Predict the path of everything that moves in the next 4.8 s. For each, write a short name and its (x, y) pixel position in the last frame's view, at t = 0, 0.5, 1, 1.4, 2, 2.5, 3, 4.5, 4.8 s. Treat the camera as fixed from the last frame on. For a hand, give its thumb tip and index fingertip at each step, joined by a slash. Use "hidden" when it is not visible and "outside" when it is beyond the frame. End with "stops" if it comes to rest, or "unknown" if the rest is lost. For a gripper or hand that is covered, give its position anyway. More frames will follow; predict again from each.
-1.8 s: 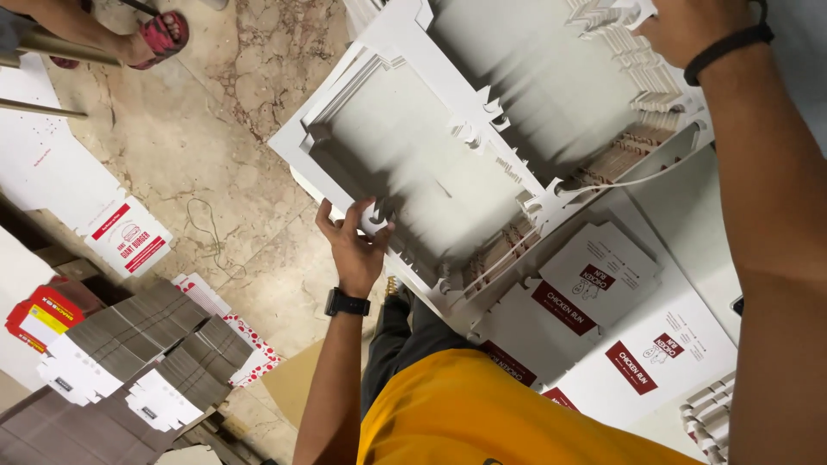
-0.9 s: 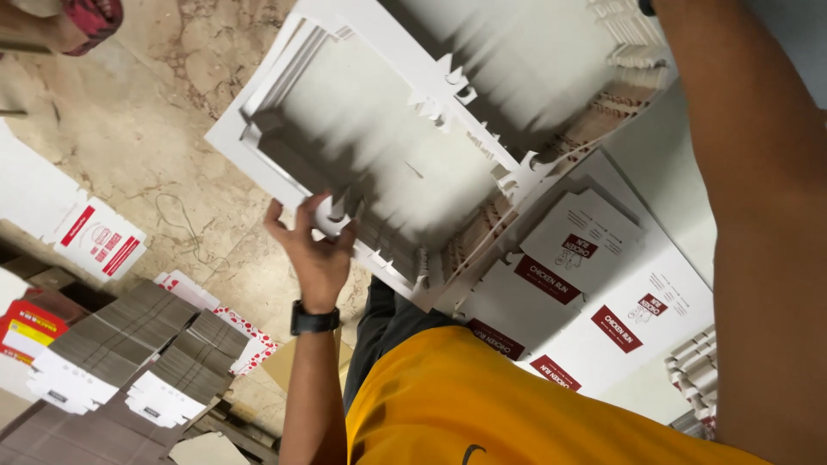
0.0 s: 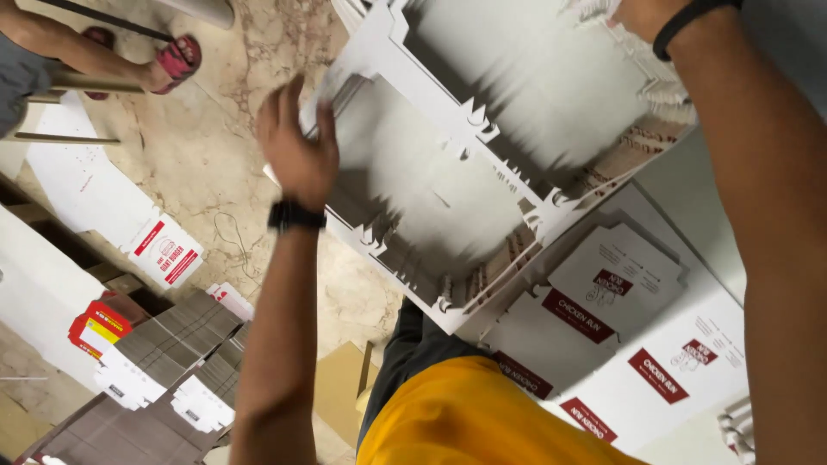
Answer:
left hand: (326, 101)/(303, 75) (357, 21)/(360, 8) (386, 13)/outside (390, 22)/outside (397, 30)/(396, 16) (390, 28)/(387, 19) (394, 27)/(381, 25) (413, 90)/(422, 2) (382, 74)/(412, 50)

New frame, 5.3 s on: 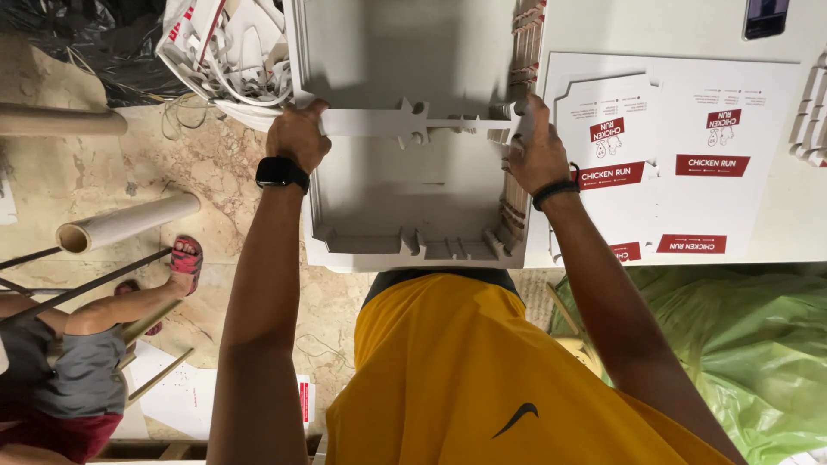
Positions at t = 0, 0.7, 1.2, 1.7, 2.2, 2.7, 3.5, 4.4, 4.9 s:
bunch of Chicken Run box blanks: (607, 178) (607, 178) (607, 178) (607, 178) (607, 178) (601, 177) (800, 175) outside outside
left hand: (323, 140)/(327, 109) outside outside (384, 66)/(358, 1) (597, 272)/(567, 236) (557, 220)/(525, 213) (768, 245)/(732, 265) (756, 246)/(772, 277) (712, 282)/(724, 272)
right hand: (516, 148)/(529, 101) (549, 231)/(583, 204) (544, 312)/(556, 303) (565, 305)/(578, 295) (630, 232)/(659, 215) (627, 234)/(629, 214) (737, 303)/(734, 302) outside outside

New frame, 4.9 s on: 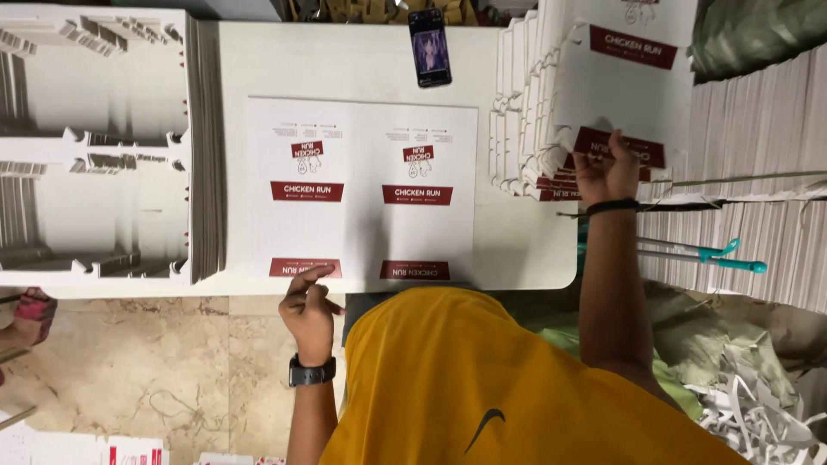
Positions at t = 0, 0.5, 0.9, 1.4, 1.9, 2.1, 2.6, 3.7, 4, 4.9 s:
bunch of Chicken Run box blanks: (629, 58) (617, 71) stops
stack of printed Chicken Run sheets: (362, 194) (362, 194) (311, 198) (300, 208) (329, 217) (342, 230) (330, 233) (305, 241) (324, 221) (394, 198)
left hand: (319, 293)/(333, 283) (276, 254)/(284, 258) (280, 274)/(253, 256) (285, 299)/(255, 284) (390, 284)/(388, 293) (389, 291)/(387, 295) (398, 291)/(394, 301) (394, 302)/(392, 305) (397, 295)/(392, 301) (423, 299)/(449, 244)
right hand: (615, 126)/(604, 130) (507, 231)/(504, 238) (458, 278)/(478, 272) (479, 267)/(485, 270) (443, 293)/(456, 291) (448, 306)/(461, 308) (398, 293)/(382, 236) (395, 291)/(378, 229) (431, 258)/(430, 248) (455, 304)/(434, 315)

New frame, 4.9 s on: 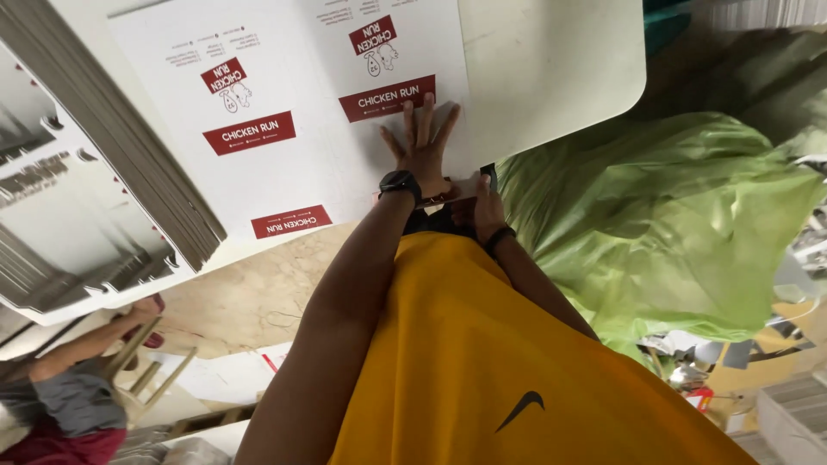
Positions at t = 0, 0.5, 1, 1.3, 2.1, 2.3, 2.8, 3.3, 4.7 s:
left hand: (445, 187)/(454, 106) (437, 180)/(450, 102) (433, 180)/(450, 105) (432, 181)/(451, 107) (420, 173)/(448, 107) (423, 166)/(454, 106) (450, 183)/(449, 112) (387, 143)/(363, 116) (447, 28)/outside
right hand: (487, 174)/(467, 191) (480, 171)/(461, 195) (479, 176)/(460, 199) (460, 177)/(453, 188) (447, 188)/(457, 202) (438, 176)/(440, 205) (460, 111)/(482, 99) (442, 8)/(465, 12) (460, 28)/(472, 26)

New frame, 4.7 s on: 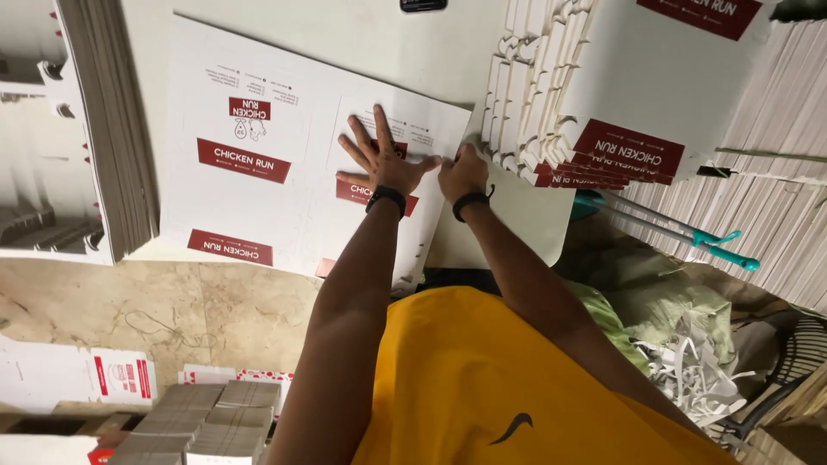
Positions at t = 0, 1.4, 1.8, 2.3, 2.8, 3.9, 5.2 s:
stack of printed Chicken Run sheets: (310, 171) (300, 158) (304, 165) (293, 168) (297, 167) (311, 184) (230, 187)
left hand: (437, 161)/(375, 106) (428, 149)/(374, 103) (418, 192)/(385, 138) (419, 190)/(383, 141) (419, 188)/(379, 141) (345, 113)/(338, 104) (252, 218)/(235, 230)
right hand: (444, 161)/(453, 163) (391, 174)/(409, 181) (451, 145)/(433, 153) (444, 151)/(439, 191) (442, 144)/(430, 157) (387, 182)/(387, 195) (342, 176)/(346, 196)

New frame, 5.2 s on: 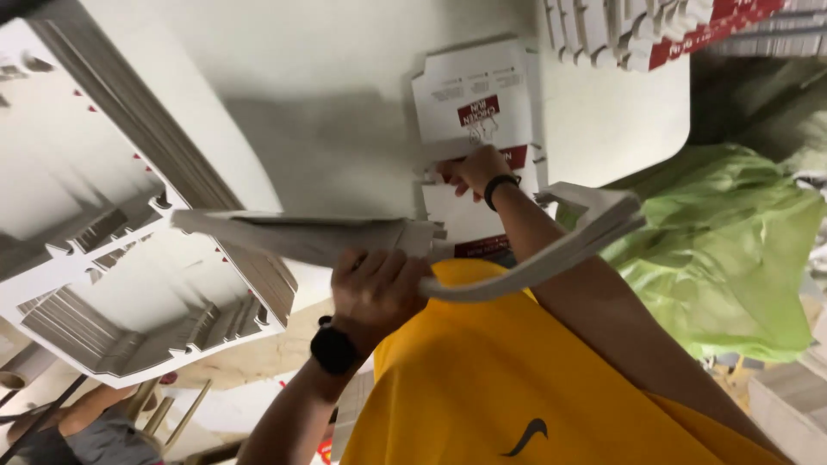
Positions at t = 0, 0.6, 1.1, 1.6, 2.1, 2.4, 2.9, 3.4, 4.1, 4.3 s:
stack of printed Chicken Run sheets: (388, 239) (393, 271) (410, 172) (414, 174) (427, 193) (428, 179) (427, 190) (427, 188) (426, 185) (422, 181)
left hand: (422, 259)/(409, 274) (437, 288)/(430, 291) (397, 225)/(384, 225) (428, 251)/(425, 258) (454, 263)/(445, 262) (461, 259)/(459, 269) (471, 254)/(466, 259) (477, 255)/(474, 260) (447, 256)/(460, 267) (459, 255)/(470, 273)
right hand: (440, 163)/(452, 181) (439, 231)/(463, 237) (430, 237)/(458, 243) (446, 241)/(467, 250) (462, 259)/(479, 257) (460, 251)/(471, 242) (467, 276)/(493, 268) (467, 275)/(492, 271) (466, 275)/(491, 269) (467, 263)/(488, 263)

